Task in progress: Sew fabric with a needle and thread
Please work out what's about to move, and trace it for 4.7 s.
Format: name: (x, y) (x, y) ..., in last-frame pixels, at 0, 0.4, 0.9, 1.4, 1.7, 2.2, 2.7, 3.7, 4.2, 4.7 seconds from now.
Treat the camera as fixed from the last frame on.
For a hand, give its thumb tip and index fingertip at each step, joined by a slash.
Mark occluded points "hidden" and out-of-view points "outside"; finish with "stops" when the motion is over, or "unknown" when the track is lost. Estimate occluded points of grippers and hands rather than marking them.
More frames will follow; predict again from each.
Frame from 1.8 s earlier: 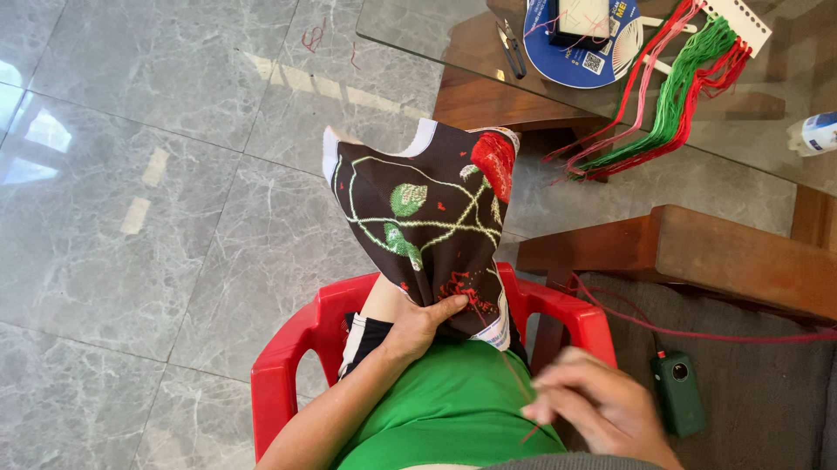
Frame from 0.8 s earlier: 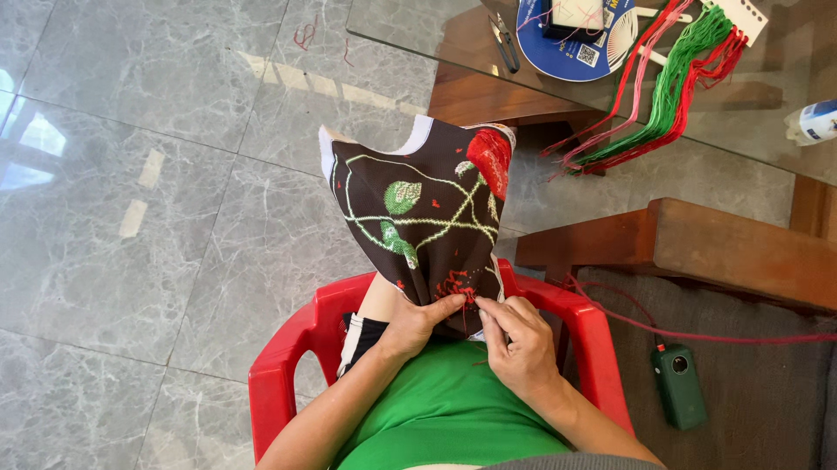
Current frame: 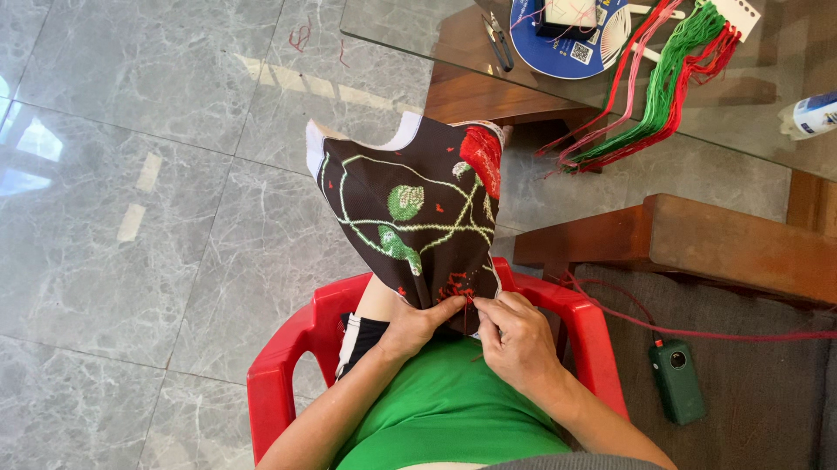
needle with red thread: (469, 302) (470, 301) (466, 301) (462, 301) (462, 301) (462, 302) (470, 299) (470, 298) (457, 294) (454, 291)
right hand: (485, 311)/(474, 301) (484, 306)/(476, 301) (479, 307)/(473, 299) (474, 308)/(468, 299) (473, 308)/(467, 299) (472, 306)/(468, 301) (476, 293)/(481, 285) (474, 294)/(476, 298) (462, 291)/(465, 290) (458, 290)/(461, 289)

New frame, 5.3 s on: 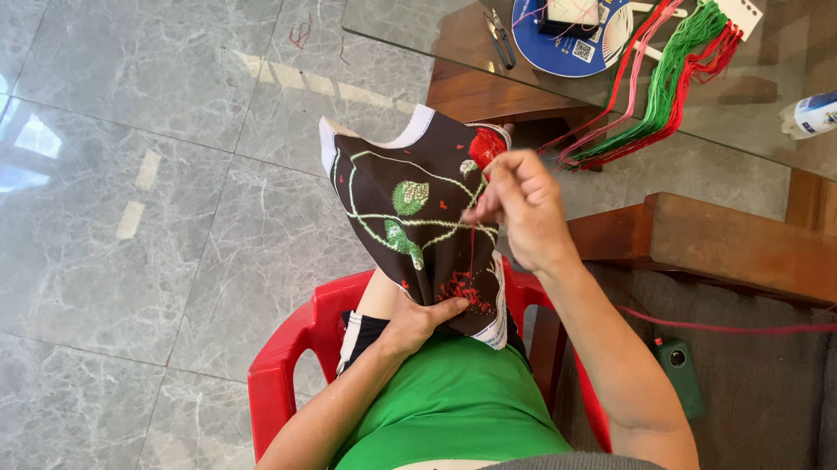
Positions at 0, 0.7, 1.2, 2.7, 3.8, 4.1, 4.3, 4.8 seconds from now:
needle with red thread: (473, 232) (494, 331) (424, 356) (463, 299) (460, 294) stops
left hand: (481, 301)/(464, 266) (463, 294)/(455, 258) (471, 307)/(467, 265) (460, 294)/(449, 262) (451, 284)/(442, 257) (448, 285)/(442, 263) (449, 285)/(443, 261) (455, 286)/(444, 263)
right hand: (495, 169)/(487, 170) (521, 361)/(506, 359) (398, 409)/(395, 406) (478, 303)/(469, 292) (472, 296)/(467, 288) (466, 298)/(461, 288) stops

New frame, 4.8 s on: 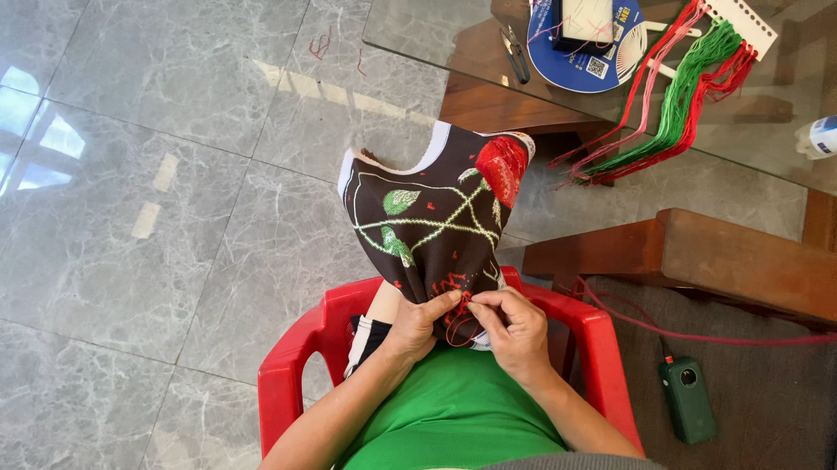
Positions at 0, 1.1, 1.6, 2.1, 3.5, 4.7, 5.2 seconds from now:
needle with red thread: (466, 304) (468, 303) (469, 305) (464, 306) (456, 295) (499, 237) (483, 328)
left hand: (465, 294)/(454, 271) (464, 290)/(452, 263) (466, 291)/(455, 266) (463, 294)/(454, 271) (471, 298)/(462, 272) (471, 297)/(463, 265) (462, 293)/(447, 254)
right hand: (472, 301)/(471, 299) (479, 305)/(472, 300) (478, 308)/(472, 303) (475, 307)/(469, 304) (461, 289)/(464, 290) (535, 177)/(529, 179) (532, 312)/(490, 340)

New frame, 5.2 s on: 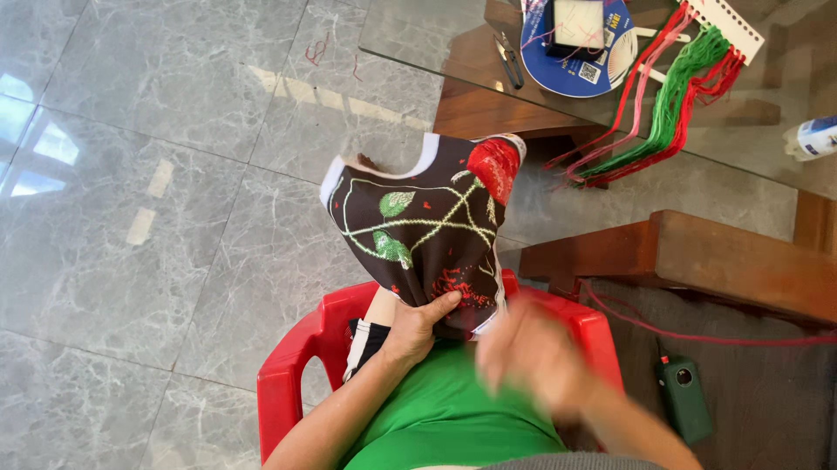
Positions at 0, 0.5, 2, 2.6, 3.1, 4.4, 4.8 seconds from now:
needle with red thread: (481, 329) (428, 357) (474, 305) (471, 300) (465, 301) (454, 288) (451, 277)
left hand: (460, 295)/(444, 257) (469, 303)/(454, 266) (469, 301)/(460, 273) (465, 292)/(452, 266) (467, 292)/(453, 265) (472, 302)/(463, 277) (471, 300)/(463, 274)
right hand: (529, 312)/(488, 341) (422, 400)/(416, 397) (487, 308)/(478, 301) (484, 302)/(474, 298) (473, 303)/(469, 300) (458, 286)/(465, 287) (453, 273)/(458, 276)

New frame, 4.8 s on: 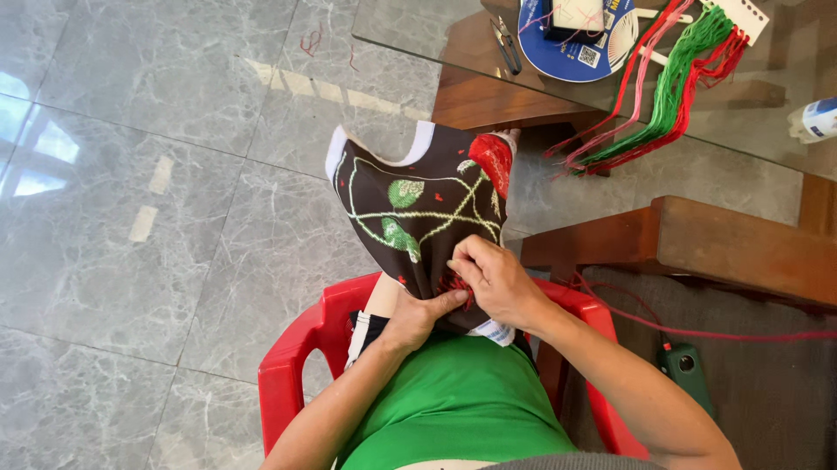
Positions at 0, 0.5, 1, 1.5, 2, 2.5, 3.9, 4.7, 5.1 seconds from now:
needle with red thread: (450, 268) (453, 261) (477, 227) (494, 253) (449, 352) (474, 347) (469, 291) (462, 294) (461, 295)
left hand: (471, 290)/(462, 264) (478, 291)/(465, 262) (477, 307)/(466, 259) (471, 297)/(458, 261) (455, 283)/(440, 255) (463, 288)/(447, 259) (465, 289)/(452, 268) (456, 289)/(453, 266) (456, 292)/(462, 287)
right hand: (452, 264)/(457, 267) (458, 248)/(457, 251) (496, 168)/(495, 171) (540, 244)/(528, 249) (435, 431)/(436, 429) (495, 397)/(492, 395) (479, 293)/(474, 291) (472, 299)/(465, 294) (470, 299)/(466, 294)

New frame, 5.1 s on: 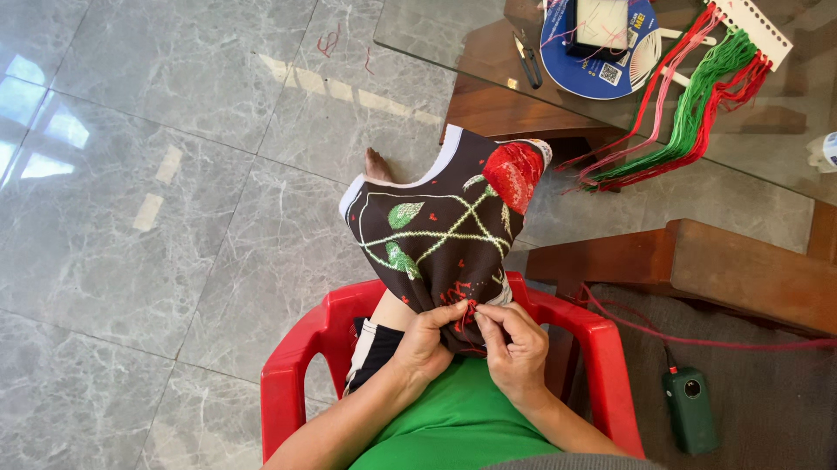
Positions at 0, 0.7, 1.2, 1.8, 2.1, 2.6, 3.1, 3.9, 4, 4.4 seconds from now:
needle with red thread: (472, 309) (471, 312) (468, 314) (470, 296) (470, 280) (483, 272) (492, 251) (460, 316) (460, 316) (466, 319)
left hand: (466, 305)/(471, 300) (464, 306)/(470, 301) (465, 308)/(464, 303) (477, 305)/(468, 281) (476, 301)/(468, 272) (481, 307)/(470, 277) (480, 308)/(470, 276) (459, 301)/(457, 268) (458, 302)/(456, 270) (469, 308)/(467, 279)
right hand: (481, 315)/(478, 309) (480, 318)/(477, 310) (476, 318)/(477, 314) (474, 299)/(473, 298) (475, 269)/(478, 274) (491, 241)/(487, 250) (525, 182)/(520, 184) (471, 327)/(463, 317) (468, 325)/(463, 315) (474, 330)/(467, 319)

